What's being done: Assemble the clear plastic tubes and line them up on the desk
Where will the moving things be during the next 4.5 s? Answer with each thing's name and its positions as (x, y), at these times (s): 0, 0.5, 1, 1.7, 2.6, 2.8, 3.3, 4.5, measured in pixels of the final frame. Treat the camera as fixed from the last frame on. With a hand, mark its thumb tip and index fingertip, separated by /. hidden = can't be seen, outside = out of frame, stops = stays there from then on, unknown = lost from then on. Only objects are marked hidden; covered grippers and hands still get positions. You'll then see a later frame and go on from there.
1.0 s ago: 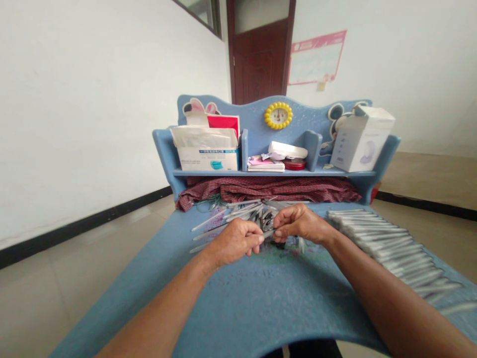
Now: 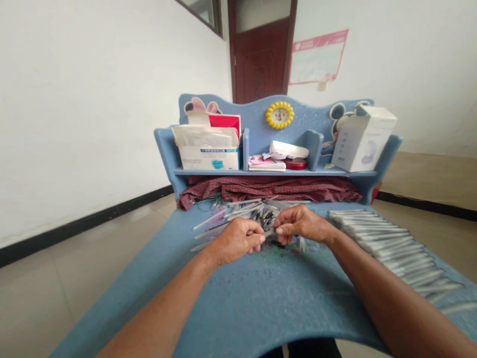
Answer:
clear plastic pen tube: (265, 236) (265, 236) (265, 237) (266, 237) (266, 234) (265, 232) (246, 228) (247, 217)
left hand: (266, 240)/(266, 245) (267, 240)/(267, 245) (268, 240)/(267, 245) (268, 243)/(267, 247) (264, 241)/(265, 243) (260, 240)/(261, 245) (255, 222)/(253, 224) (256, 218)/(250, 221)
right hand: (278, 233)/(275, 234) (276, 234)/(278, 239) (276, 237)/(278, 240) (276, 236)/(277, 239) (277, 232)/(282, 237) (278, 227)/(283, 233) (279, 222)/(283, 226) (310, 239)/(298, 243)

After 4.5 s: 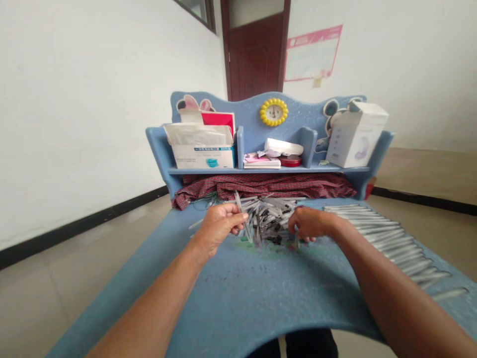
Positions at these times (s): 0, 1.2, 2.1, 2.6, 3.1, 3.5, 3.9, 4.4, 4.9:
clear plastic pen tube: (242, 215) (242, 212) (239, 212) (243, 212) (250, 221) (401, 236) (418, 273) hidden hidden
clear pen cap: (296, 237) (260, 236) (256, 232) (250, 234) (246, 230) hidden hidden hidden hidden
right hand: (305, 235)/(294, 239) (259, 244)/(262, 237) (256, 234)/(260, 238) (253, 221)/(251, 225) (260, 218)/(253, 217) (404, 243)/(393, 247) (422, 259)/(411, 263) (419, 264)/(401, 270) unknown

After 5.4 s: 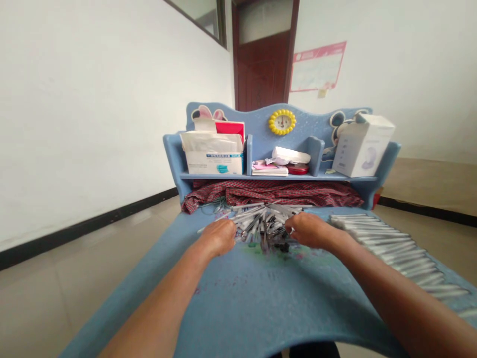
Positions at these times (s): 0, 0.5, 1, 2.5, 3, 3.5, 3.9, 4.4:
clear plastic pen tube: (222, 242) (237, 251) (238, 240) (238, 236) (245, 236) (244, 242) (247, 245) (258, 240)
left hand: (232, 243)/(232, 245) (253, 235)/(251, 238) (247, 238)/(247, 241) (248, 232)/(249, 233) (257, 234)/(258, 234) (258, 233)/(259, 234) (260, 238)/(261, 239) (263, 242)/(265, 244)
right hand: (296, 233)/(291, 234) (295, 231)/(294, 232) (276, 235)/(273, 236) (292, 194)/(293, 198) (278, 208)/(279, 211) (290, 242)/(286, 246) (293, 241)/(289, 244) (275, 232)/(277, 228)

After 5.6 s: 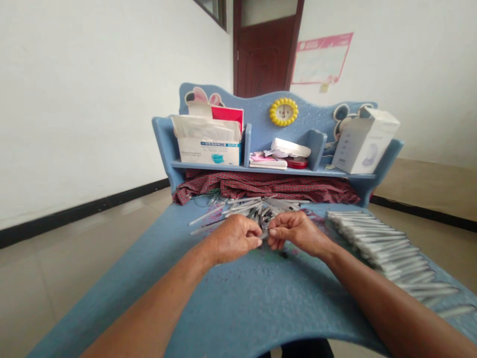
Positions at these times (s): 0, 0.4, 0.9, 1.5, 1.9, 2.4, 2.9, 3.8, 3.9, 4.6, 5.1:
clear plastic pen tube: (257, 238) (262, 239) (263, 238) (264, 237) (265, 236) (267, 229) (268, 235) stops
left hand: (259, 243)/(257, 250) (261, 246)/(262, 248) (264, 245)/(263, 246) (266, 243)/(265, 245) (266, 241)/(264, 244) (268, 238)/(264, 241) (268, 242)/(264, 246) (262, 242)/(262, 247) (263, 243)/(262, 246) (263, 243)/(261, 243) (265, 243)/(264, 243)
right hand: (270, 233)/(270, 235) (272, 236)/(273, 240) (273, 231)/(276, 240) (272, 235)/(277, 241) (273, 231)/(280, 242) (275, 228)/(282, 239) (273, 230)/(283, 246) (275, 226)/(285, 241) (275, 225)/(286, 241) (278, 218)/(284, 236) (277, 221)/(287, 236)

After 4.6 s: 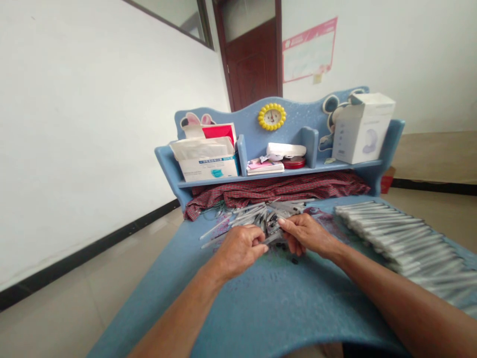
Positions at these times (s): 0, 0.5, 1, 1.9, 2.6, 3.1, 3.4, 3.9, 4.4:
clear plastic pen tube: (268, 241) (268, 241) (245, 222) (252, 227) (243, 217) (248, 220) (250, 221) (253, 221) (249, 215)
clear pen cap: hidden hidden hidden hidden (272, 241) (269, 239) (267, 241) (272, 238) (263, 230)
left hand: (266, 249)/(264, 249) (268, 250)/(268, 249) (252, 217)/(249, 222) (258, 223)/(254, 227) (246, 215)/(243, 216) (249, 218)/(247, 218) (254, 220)/(252, 221) (259, 220)/(257, 223) (250, 211)/(249, 212)
right hand: (277, 224)/(287, 240) (276, 227)/(290, 240) (299, 211)/(297, 212) (292, 233)/(290, 234) (271, 248)/(274, 240) (265, 245)/(269, 240) (263, 246)/(268, 250) (268, 244)/(272, 247) (261, 251)/(261, 227)

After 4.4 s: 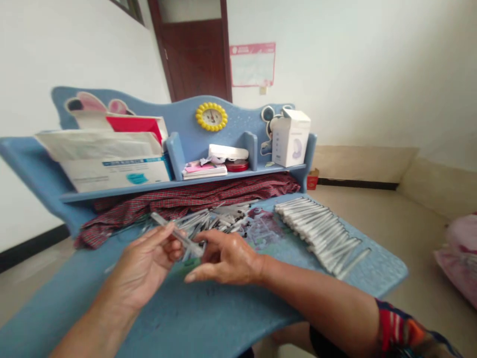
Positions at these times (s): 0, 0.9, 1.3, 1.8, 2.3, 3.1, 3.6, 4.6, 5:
clear plastic pen tube: (177, 235) (189, 265) (308, 228) (341, 249) hidden hidden hidden hidden hidden
clear pen cap: (196, 250) (179, 277) (295, 238) hidden hidden hidden hidden hidden hidden
clear plastic pen tube: hidden hidden hidden hidden hidden hidden hidden (222, 252) (195, 251)
left hand: (179, 229)/(177, 231) (204, 241)/(202, 243) (211, 247)/(211, 255) (215, 249)/(213, 263) (205, 247)/(204, 259) (200, 249)/(197, 261) (205, 252)/(202, 264) (217, 261)/(225, 255) (200, 255)/(207, 249)
right hand: (189, 277)/(193, 247) (204, 257)/(199, 256) (312, 230)/(310, 237) (344, 237)/(339, 243) (283, 245)/(283, 245) (237, 233)/(239, 233) (236, 235)/(237, 234) (234, 228)/(232, 227) (236, 229)/(236, 228)

